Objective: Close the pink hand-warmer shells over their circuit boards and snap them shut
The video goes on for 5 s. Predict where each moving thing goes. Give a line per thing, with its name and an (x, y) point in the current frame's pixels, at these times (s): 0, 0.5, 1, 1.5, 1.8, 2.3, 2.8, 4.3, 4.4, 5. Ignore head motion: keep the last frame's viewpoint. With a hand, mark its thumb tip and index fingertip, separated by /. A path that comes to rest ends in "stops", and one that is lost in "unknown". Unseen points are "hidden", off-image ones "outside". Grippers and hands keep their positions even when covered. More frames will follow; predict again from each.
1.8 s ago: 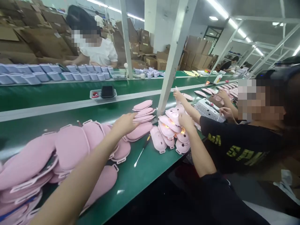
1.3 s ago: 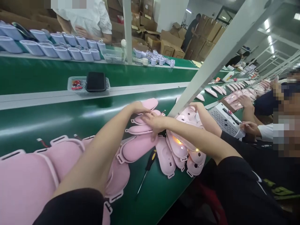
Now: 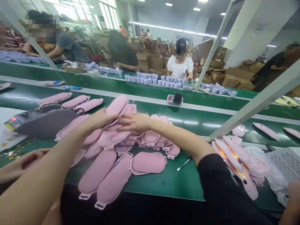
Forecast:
stack of pink hand-warmer shells: (119, 112) (108, 127) (113, 124) stops
pink hand warmer: (148, 162) (148, 162) (143, 169) (167, 204) (168, 201) (166, 213) (171, 196) (196, 200) (199, 198) (182, 188)
right hand: (131, 128)/(118, 131) (133, 133)/(121, 126) (144, 184)/(135, 168) (169, 220)/(161, 180) (169, 214)/(161, 179) (171, 218)/(164, 181) (175, 202)/(173, 195) (198, 210)/(200, 197) (200, 212)/(204, 199) (183, 197)/(181, 189)

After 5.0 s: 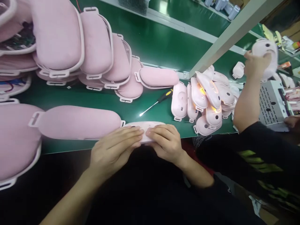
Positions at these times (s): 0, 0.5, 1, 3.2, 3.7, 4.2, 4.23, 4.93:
pink hand warmer: (143, 133) (146, 133) (153, 126) (238, 85) (215, 89) hidden hidden hidden
pink hand warmer: (78, 123) (78, 123) (78, 123) hidden hidden (115, 129) (117, 129) (106, 137)
left hand: (136, 139)/(144, 133) (139, 139)/(141, 127) (140, 135)/(138, 119) unknown
right hand: (147, 140)/(143, 133) (148, 140)/(142, 129) (164, 131)/(160, 120) (241, 99)/(244, 84) (197, 91)/(199, 79) (132, 146)/(127, 149) (132, 149)/(125, 151) (101, 169)/(102, 122)

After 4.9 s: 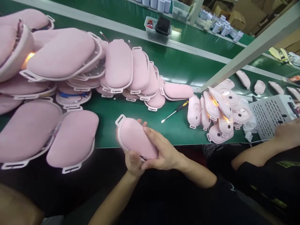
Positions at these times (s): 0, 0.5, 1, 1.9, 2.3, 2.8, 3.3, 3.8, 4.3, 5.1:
pink hand warmer: (137, 139) (138, 141) (143, 144) (149, 141) (149, 135) (142, 147) (122, 152) (145, 135) (143, 126) (172, 124)
pink hand warmer: (74, 139) (74, 139) (74, 139) (74, 139) (74, 139) (74, 139) (74, 139) (74, 139) (74, 139) (80, 139)
right hand: (139, 164)/(141, 127) (149, 155)/(139, 129) (153, 146)/(146, 127) (166, 142)/(160, 132) (159, 136)/(155, 131) (153, 165)/(148, 139) (134, 154)/(122, 150) (155, 144)/(153, 132) (164, 132)/(157, 131) (178, 137)/(185, 127)

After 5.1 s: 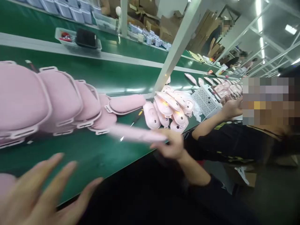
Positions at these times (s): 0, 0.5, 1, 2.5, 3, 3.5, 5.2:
pink hand warmer: (138, 134) (184, 103) (182, 101) (182, 101) (182, 101) (182, 101) hidden
pink hand warmer: outside outside (32, 208) (72, 182) (98, 160) (106, 162) (184, 101)
right hand: (145, 145)/(149, 133) (163, 119)/(168, 112) outside/(37, 202) (74, 198)/(53, 186) (122, 148)/(104, 148) (112, 160)/(91, 164) (175, 105)/(179, 96)

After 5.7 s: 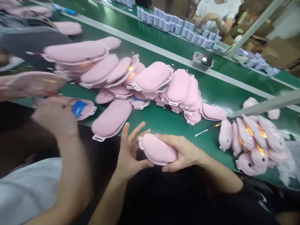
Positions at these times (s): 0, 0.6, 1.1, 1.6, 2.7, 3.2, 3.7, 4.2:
pink hand warmer: (158, 149) (161, 152) (165, 150) (168, 153) (165, 141) (169, 139) (172, 136) (163, 138)
left hand: (155, 165)/(148, 131) (164, 159)/(155, 133) (169, 154)/(159, 132) (180, 165)/(168, 135) (161, 145)/(158, 132) unknown
right hand: (159, 178)/(150, 139) (165, 163)/(157, 138) (169, 160)/(161, 137) (180, 163)/(166, 143) (178, 143)/(176, 133) unknown

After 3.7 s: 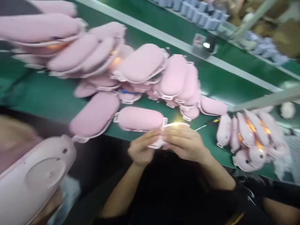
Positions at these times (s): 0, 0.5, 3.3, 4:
pink hand warmer: (170, 133) (161, 134) hidden hidden
pink hand warmer: (140, 119) (140, 119) (181, 147) (168, 147)
left hand: (151, 138)/(152, 131) (156, 138)/(163, 133) (187, 164)/(173, 133) (179, 157)/(171, 130)
right hand: (167, 133)/(162, 131) (165, 137)/(160, 135) (195, 191)/(192, 155) (190, 158)/(187, 140)

